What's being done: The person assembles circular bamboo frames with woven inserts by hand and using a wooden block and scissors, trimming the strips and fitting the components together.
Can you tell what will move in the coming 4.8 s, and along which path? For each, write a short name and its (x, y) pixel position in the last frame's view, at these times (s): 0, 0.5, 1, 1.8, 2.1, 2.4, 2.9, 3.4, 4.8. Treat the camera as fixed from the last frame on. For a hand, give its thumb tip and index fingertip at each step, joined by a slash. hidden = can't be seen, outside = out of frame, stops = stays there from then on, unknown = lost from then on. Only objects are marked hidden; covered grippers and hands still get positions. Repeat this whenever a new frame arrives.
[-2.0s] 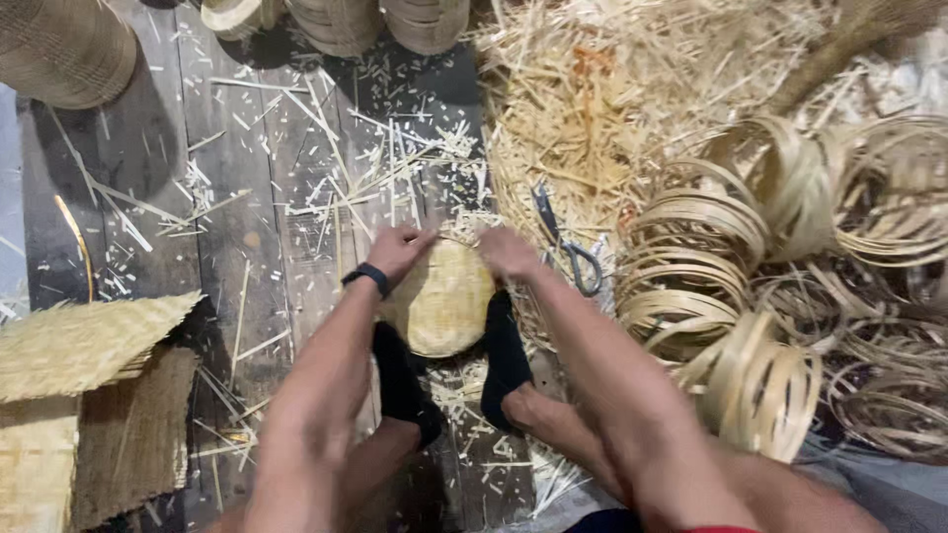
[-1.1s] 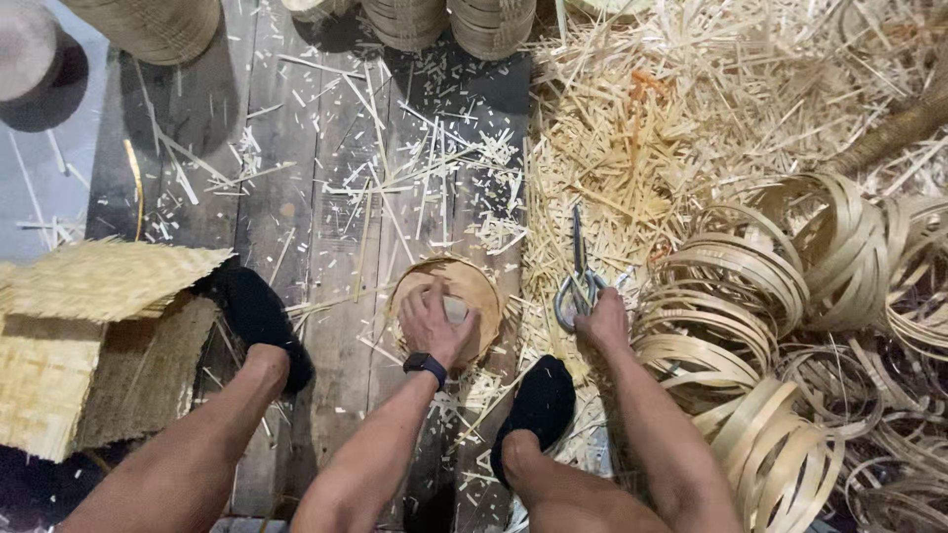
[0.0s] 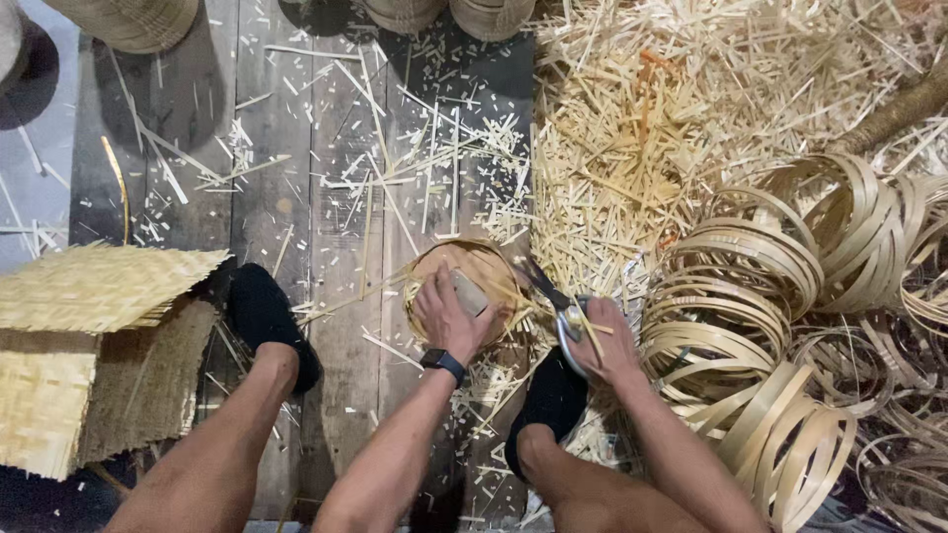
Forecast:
large metal scissors: (560, 306) (538, 297) (538, 283) (537, 287) (553, 295) (553, 297) (545, 293) stops
wooden disc with block handle: (464, 293) (466, 300) (476, 305) (469, 305) (468, 308) (468, 314) (460, 311) (469, 311) (469, 316)
round woven bamboo tray: (464, 296) (467, 301) (476, 305) (470, 306) (468, 309) (467, 314) (461, 311) (469, 313) (470, 317)
left hand: (495, 304)/(445, 262) (496, 311)/(461, 270) (493, 328)/(477, 275) (477, 328)/(462, 276) (470, 335)/(466, 282) (463, 339)/(477, 290) (491, 336)/(459, 280) (486, 341)/(473, 282) (480, 339)/(480, 285)
right hand: (554, 322)/(582, 305) (550, 314)/(575, 305) (566, 300)/(573, 289) (556, 307)/(575, 294) (566, 307)/(587, 299) (556, 315)/(584, 309) (565, 306)/(583, 297) (556, 315)/(582, 304) (559, 306)/(574, 301)

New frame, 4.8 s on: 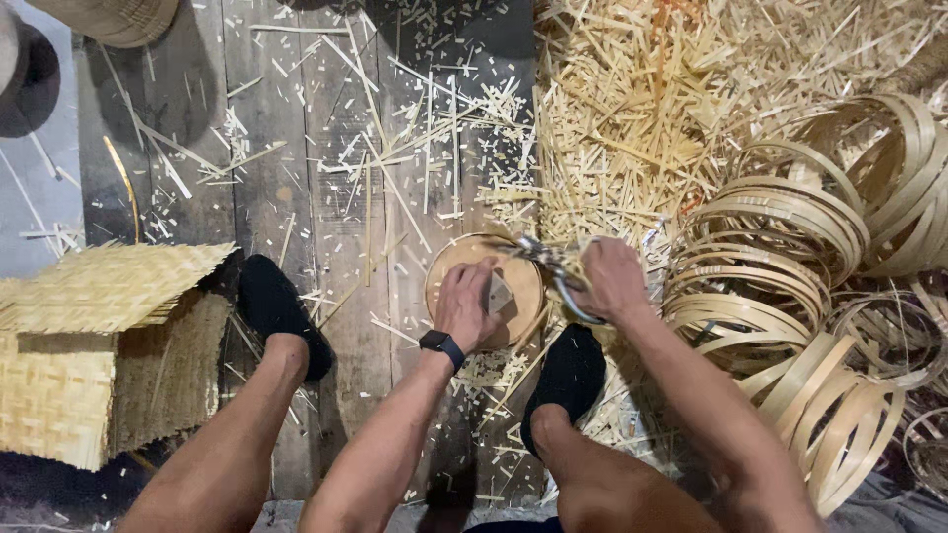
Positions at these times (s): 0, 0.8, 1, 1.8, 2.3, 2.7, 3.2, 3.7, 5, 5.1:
large metal scissors: (560, 268) (599, 238) (616, 233) (623, 228) stops
wooden disc with block handle: (484, 290) (483, 296) (497, 305) (497, 305) (497, 304) (498, 283) (529, 285) (517, 271) (568, 298) (567, 297)
round woven bamboo tray: (484, 292) (483, 296) (497, 305) (497, 305) (497, 304) (499, 284) (524, 280) (505, 264) (437, 286) (436, 283)
left hand: (495, 314)/(493, 259) (490, 321)/(498, 272) (495, 277)/(467, 250) (447, 257)/(442, 252) (444, 294)/(437, 293) (477, 317)/(482, 314) (499, 308)/(496, 279) (494, 252)/(493, 241) (385, 284)/(383, 288) (385, 286)/(381, 292)
right hand: (579, 276)/(595, 269) (593, 264)/(619, 269) (594, 275)/(611, 274) (545, 303)/(554, 299) (547, 305)/(547, 310) (541, 309)/(541, 320) (527, 308)/(541, 292) (505, 297)/(521, 279) (588, 310)/(581, 296) (585, 311)/(580, 297)

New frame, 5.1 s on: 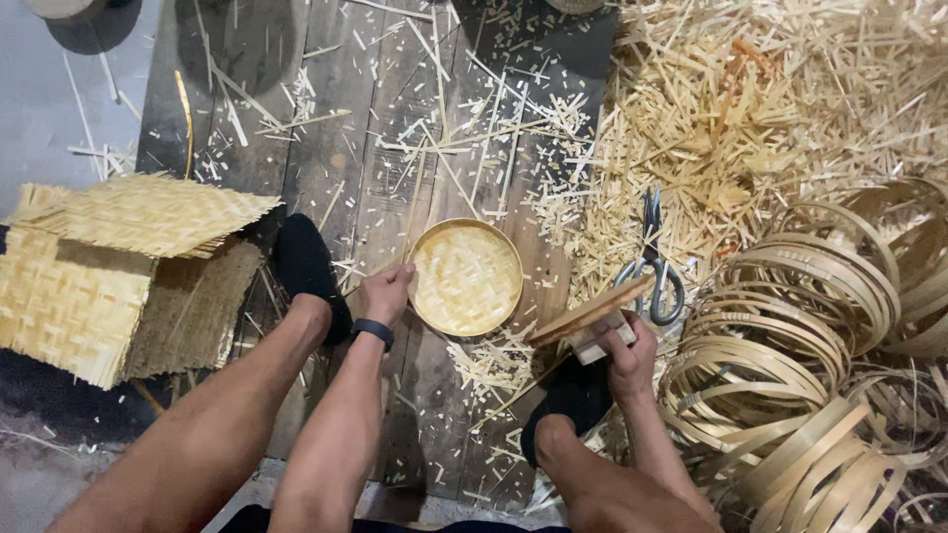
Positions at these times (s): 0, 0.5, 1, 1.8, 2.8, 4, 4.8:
wooden disc with block handle: (592, 315) (620, 323) (587, 304) (514, 248) hidden hidden hidden
round woven bamboo tray: (464, 277) (361, 104) (366, 45) stops
square woven bamboo mat: (157, 215) (157, 215) (157, 215) (158, 183) (492, 223) (536, 256) (536, 256)
square woven bamboo mat: hidden hidden hidden hidden (199, 141) (298, 179) (298, 179)
left hand: (410, 270)/(404, 276) (350, 163)/(357, 159) (368, 134)/(388, 149) (220, 197)/(219, 217) (449, 287)/(449, 296) (364, 270)/(341, 245) (354, 275)/(344, 263)
right hand: (609, 331)/(604, 317) (637, 338)/(638, 319) (609, 320)/(608, 296) (562, 304)/(554, 310) (600, 278)/(571, 285) (783, 461)/(855, 358) outside

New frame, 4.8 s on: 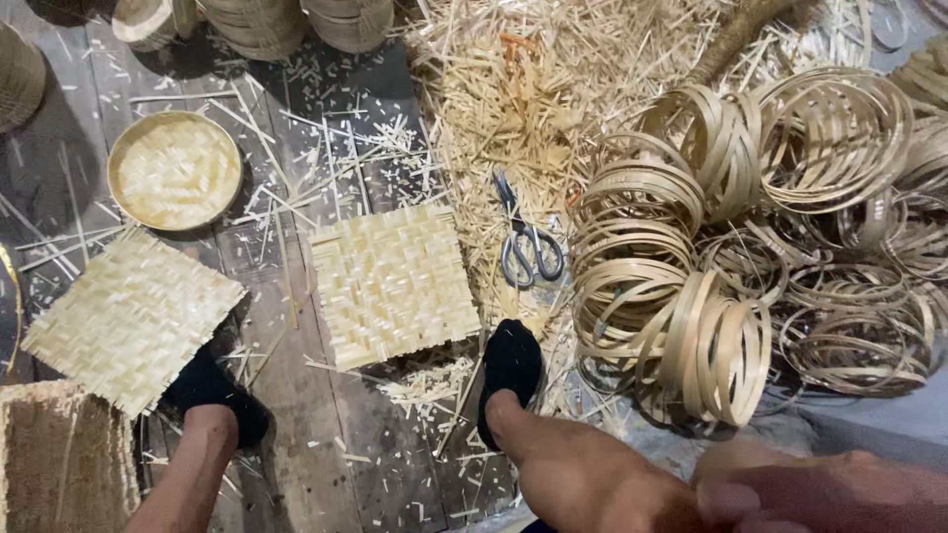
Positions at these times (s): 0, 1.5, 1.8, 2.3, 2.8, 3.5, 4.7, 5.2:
bamboo strip hoop: hidden hidden hidden hidden hidden (554, 172) (361, 221) (459, 307)
left hand: (252, 381)/(237, 375) (255, 387)/(235, 385) (251, 381)/(234, 377) (276, 340)/(262, 332) (265, 330)/(244, 317) (541, 245)/(572, 237) (260, 268)/(272, 245) (384, 255)/(405, 250)
right hand: (896, 531)/(899, 462) (641, 316)/(637, 304) (613, 294)/(607, 286) (716, 190)/(714, 190) (700, 171)/(700, 179) (552, 297)/(555, 257) (567, 172)/(576, 183) (414, 246)/(425, 225)

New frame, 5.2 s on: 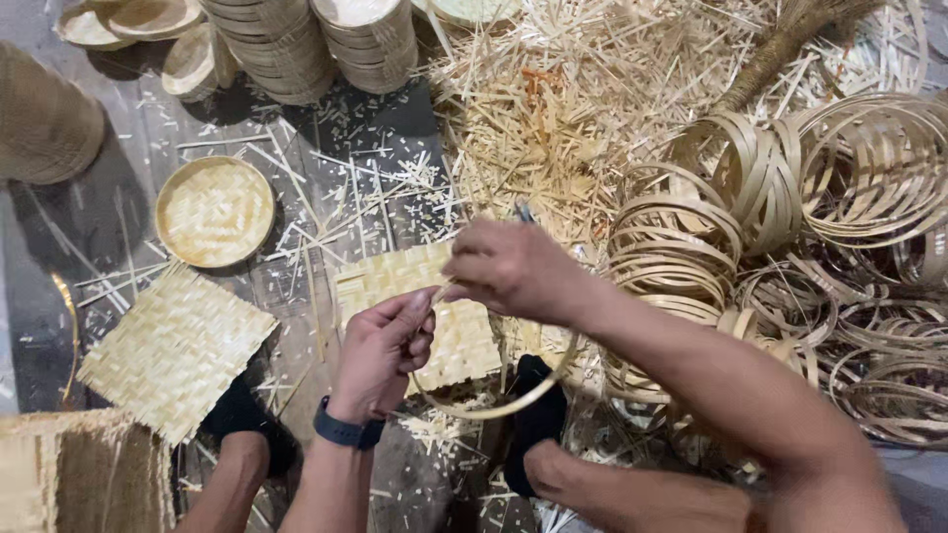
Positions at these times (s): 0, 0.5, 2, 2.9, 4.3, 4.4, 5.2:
bamboo strip hoop: (489, 352) (472, 430) (414, 317) (412, 323) (415, 330) (416, 329) (423, 306)
left hand: (416, 300)/(436, 295) (376, 294)/(404, 358) (345, 318)/(340, 302) (358, 326)/(349, 327) (359, 337)/(350, 332) (359, 332)/(350, 327) (409, 243)/(411, 242)
right hand: (445, 294)/(455, 272) (412, 356)/(415, 347) (473, 283)/(473, 276) (465, 304)/(470, 295) (464, 314)/(481, 293) (445, 333)/(473, 283) (424, 256)/(421, 243)

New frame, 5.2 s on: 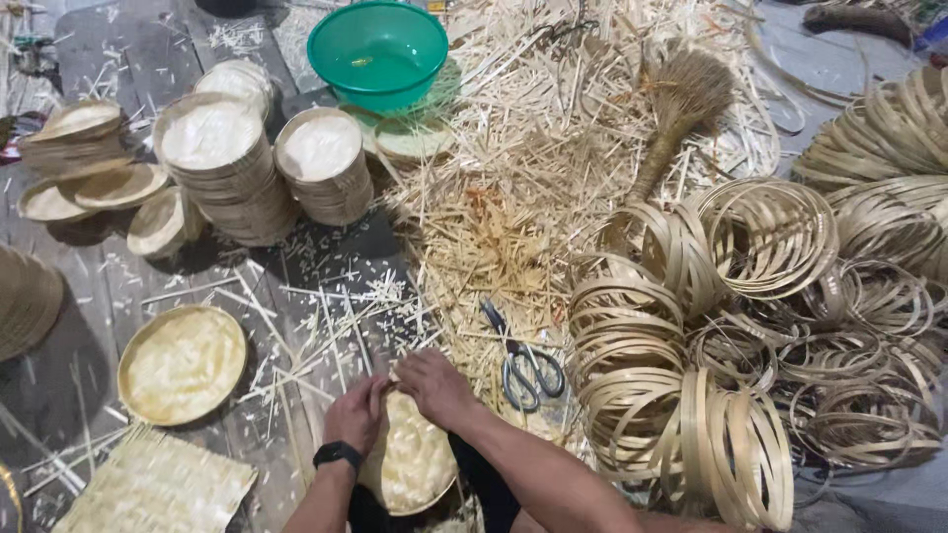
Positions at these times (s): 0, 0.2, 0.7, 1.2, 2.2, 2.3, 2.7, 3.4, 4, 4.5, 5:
large metal scissors: (518, 355) (518, 355) (518, 355) (518, 355) (518, 355) (499, 365) (497, 376) (458, 421) (472, 422) (464, 425) (449, 424)
wooden disc with block handle: hidden hidden hidden hidden (376, 482) (378, 484) (364, 492) (398, 470) (402, 482) stops
square woven bamboo mat: (407, 449) (411, 446) (406, 448) (409, 445) (384, 495) (384, 495) (368, 495) (402, 470) (407, 486) (403, 492) (397, 490)
bamboo strip hoop: (407, 449) (411, 446) (406, 448) (409, 447) (380, 497) (380, 497) (363, 499) (397, 472) (403, 485) stops
left hand: (381, 384)/(383, 380) (382, 377)/(383, 380) (385, 377)/(376, 397) (377, 382)/(375, 387) outside/(392, 521) outside/(387, 531) (399, 481)/(345, 461) (423, 467)/(366, 449) (417, 496)/(383, 447) (418, 506)/(406, 450) (432, 494)/(391, 452)
right hand: (399, 398)/(393, 383) (403, 379)/(402, 381) (402, 377)/(420, 388) (407, 369)/(429, 403) (521, 391)/(543, 390) (512, 404)/(533, 411) (514, 417)/(522, 397) (486, 443)/(490, 403) (493, 425)/(498, 413) (481, 438)/(500, 413) (469, 442)/(491, 415)

